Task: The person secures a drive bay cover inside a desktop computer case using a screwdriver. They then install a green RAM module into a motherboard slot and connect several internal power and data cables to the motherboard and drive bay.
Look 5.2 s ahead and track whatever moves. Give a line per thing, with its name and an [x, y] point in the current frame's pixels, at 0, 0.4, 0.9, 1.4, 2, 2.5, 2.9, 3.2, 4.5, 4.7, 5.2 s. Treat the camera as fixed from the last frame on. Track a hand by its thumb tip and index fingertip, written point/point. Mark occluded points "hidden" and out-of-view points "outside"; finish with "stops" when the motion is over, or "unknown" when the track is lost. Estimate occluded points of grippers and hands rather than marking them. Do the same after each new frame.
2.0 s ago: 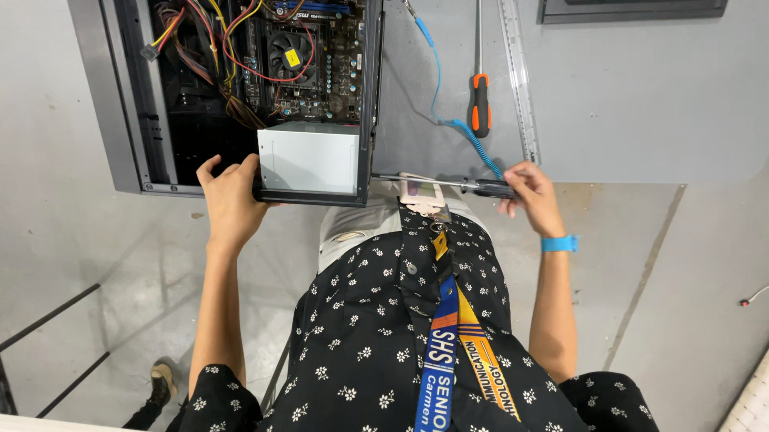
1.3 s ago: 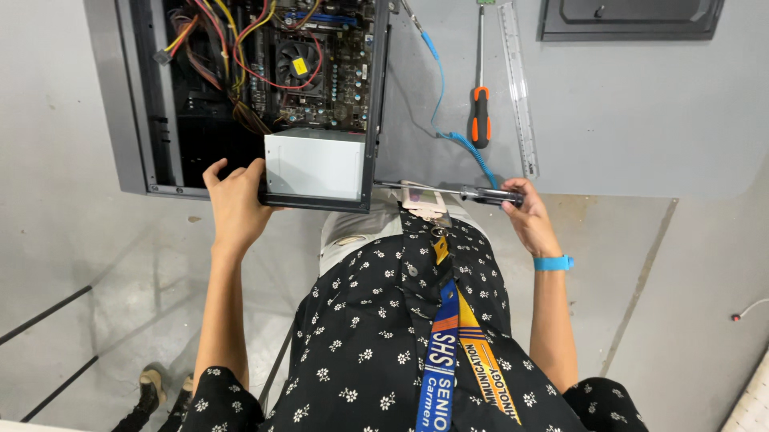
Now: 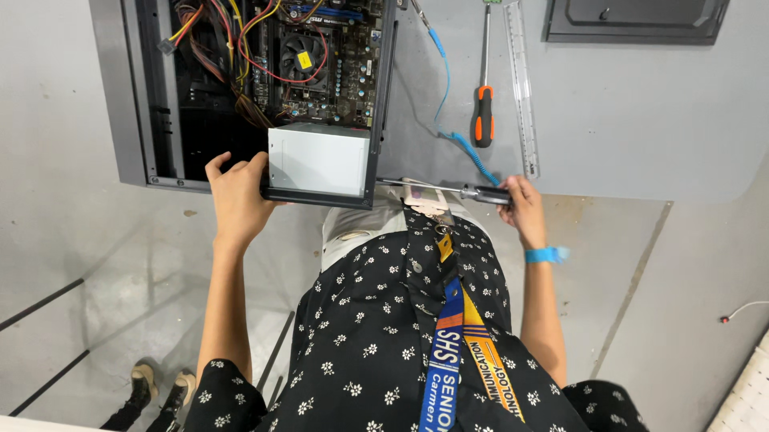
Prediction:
open desktop computer case: [246, 82] [243, 83] [243, 85] [243, 84] [243, 85] [242, 83] [243, 84] [242, 84] [245, 97] [244, 94] [246, 76]
right hand: [513, 178]/[499, 188] [531, 180]/[503, 192] [505, 187]/[501, 181] [501, 197]/[506, 189] [511, 178]/[501, 191] [494, 202]/[491, 211] [501, 192]/[509, 185] [479, 208]/[493, 194] [470, 192]/[476, 211] [468, 217]/[474, 197] [472, 212]/[476, 197]

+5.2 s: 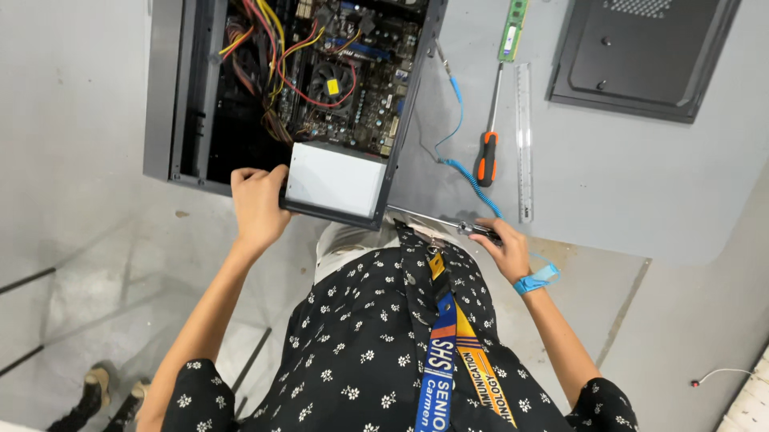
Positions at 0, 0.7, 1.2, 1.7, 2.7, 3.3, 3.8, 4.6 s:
black-handled screwdriver: [464, 227] [465, 224] [459, 229] [465, 225] [451, 236] [457, 230] [468, 236] [521, 161]
open desktop computer case: [286, 94] [297, 90] [293, 95] [293, 101] [288, 107] [289, 107] [244, 115] [251, 97]
left hand: [301, 219]/[287, 184] [296, 213]/[290, 186] [291, 212]/[291, 186] [297, 210]/[288, 184] [285, 208]/[287, 181] [284, 206]/[291, 182] [351, 235]/[294, 143] [386, 145]/[377, 139]
right hand: [471, 242]/[476, 229] [479, 230]/[488, 233] [470, 252]/[481, 234] [474, 245]/[485, 227] [462, 254]/[472, 242] [468, 251]/[476, 248] [483, 256]/[485, 269] [508, 179]/[522, 178]

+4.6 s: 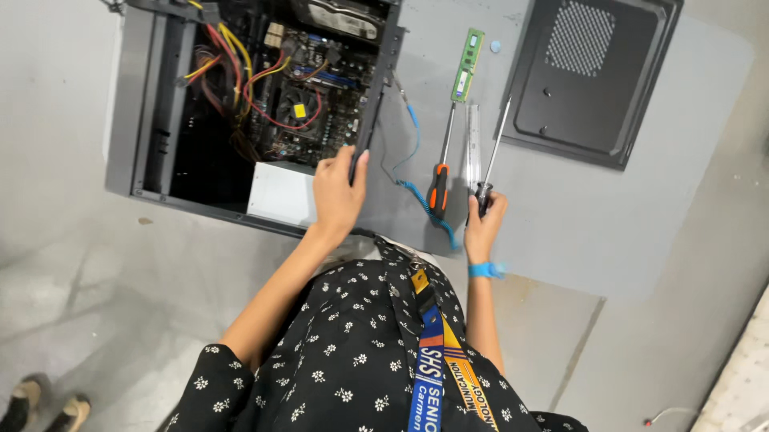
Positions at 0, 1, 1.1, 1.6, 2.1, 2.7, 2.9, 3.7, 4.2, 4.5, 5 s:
black-handled screwdriver: [487, 180] [465, 180] [478, 183] [509, 192] [504, 224] stops
open desktop computer case: [255, 108] [429, 151] stops
green RAM module: [467, 65] [467, 65] [467, 65] [467, 65] [467, 65] [467, 65] [566, 108] [605, 105] [526, 120] [424, 160] [408, 155]
bundle of multicolored power cables: [236, 84] [270, 79] [295, 84] [332, 104] [343, 103] [340, 88] [337, 84] [316, 86] [332, 93] [350, 94] [349, 94]
left hand: [366, 163]/[357, 158] [322, 156]/[335, 133] [332, 171]/[351, 140] [372, 139]/[372, 139] [407, 128]/[382, 132] [386, 105]/[371, 119] [385, 100]/[372, 106] [373, 104]/[364, 119] [361, 112]/[379, 104] [369, 116]/[381, 112] [366, 118]/[378, 114]
right hand: [475, 197]/[487, 196] [453, 199]/[474, 198] [467, 203]/[488, 202] [500, 208]/[519, 202] [541, 172]/[550, 162] [536, 115]/[558, 123] [528, 126]/[550, 132] [558, 120]/[568, 116] [506, 125]/[479, 132] [420, 155]/[400, 165] [399, 149]/[404, 156]

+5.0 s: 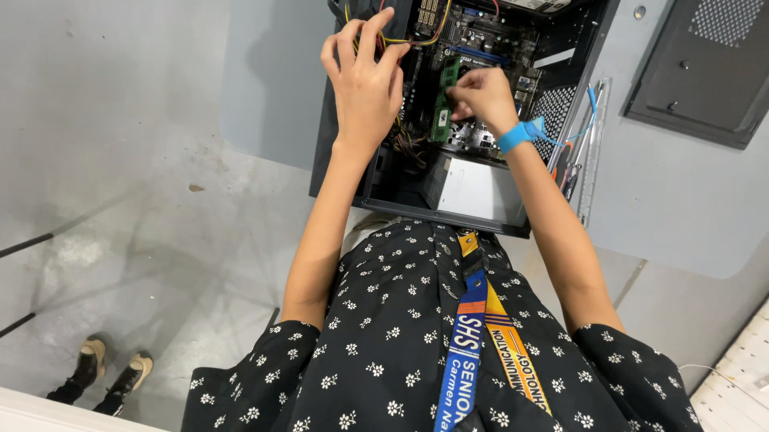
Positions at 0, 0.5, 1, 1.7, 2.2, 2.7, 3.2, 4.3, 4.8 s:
green RAM module: [446, 101] [423, 99] [422, 97] [427, 98] [431, 98] [457, 86] stops
right hand: [444, 95]/[450, 101] [434, 82]/[435, 85] [442, 83]/[437, 77] [443, 83]/[443, 81] [438, 76]/[451, 66] [505, 64]/[512, 41] [420, 82]/[437, 81] [428, 89]/[429, 81] [405, 114]/[451, 49]

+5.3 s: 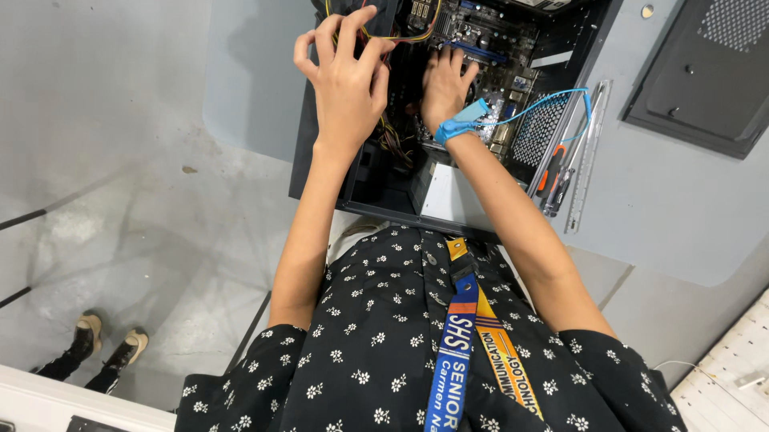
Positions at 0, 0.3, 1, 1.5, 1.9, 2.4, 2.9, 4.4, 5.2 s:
bundle of multicolored power cables: [367, 36] [369, 36] [366, 44] [363, 48] [364, 47] [380, 41] [312, 108] [396, 25] [399, 25]
silver coin cell battery: [648, 12] [648, 12] [648, 12] [648, 12] [648, 12] [648, 12] [648, 12] [505, 14] [509, 13]
left hand: [373, 69]/[388, 59] [378, 67]/[390, 58] [375, 74]/[386, 67] [371, 80]/[384, 73] [372, 77]/[385, 71] [380, 75]/[396, 62] [306, 142]/[322, 116] [399, 65]/[411, 53] [400, 63]/[412, 55]
right hand: [408, 105]/[434, 50] [407, 116]/[439, 44] [409, 70]/[439, 52] [412, 65]/[416, 39] [430, 37]/[423, 40] [588, 97]/[604, 103] outside [493, 21]/[483, 17] [507, 29]/[500, 19]

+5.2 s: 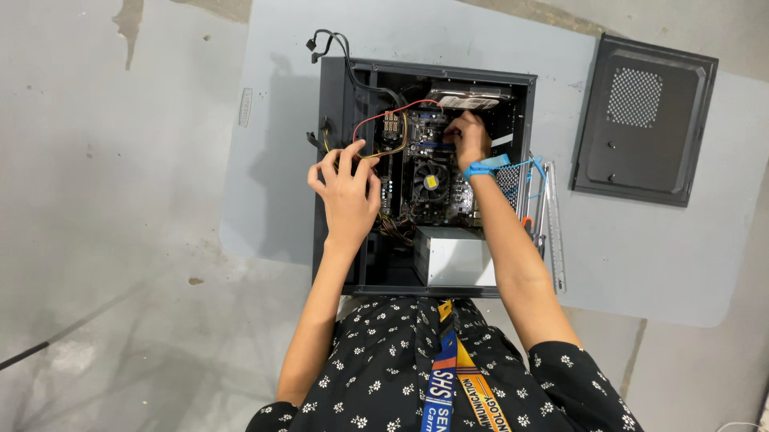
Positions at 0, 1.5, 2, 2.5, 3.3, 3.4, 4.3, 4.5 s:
bundle of multicolored power cables: [364, 155] [360, 149] [349, 161] [351, 168] stops
left hand: [367, 179]/[375, 174] [364, 170]/[370, 167] [365, 174]/[321, 148] [364, 179]/[319, 156] [360, 179]/[319, 151] [360, 178]/[320, 152] [365, 182]/[325, 154] [364, 181]/[326, 155]
right hand: [452, 141]/[444, 135] [443, 142]/[443, 135] [440, 198]/[438, 184] [370, 160]/[373, 143] [390, 153]/[372, 137] [380, 174]/[375, 139] [386, 186]/[384, 152] [384, 173]/[385, 151]

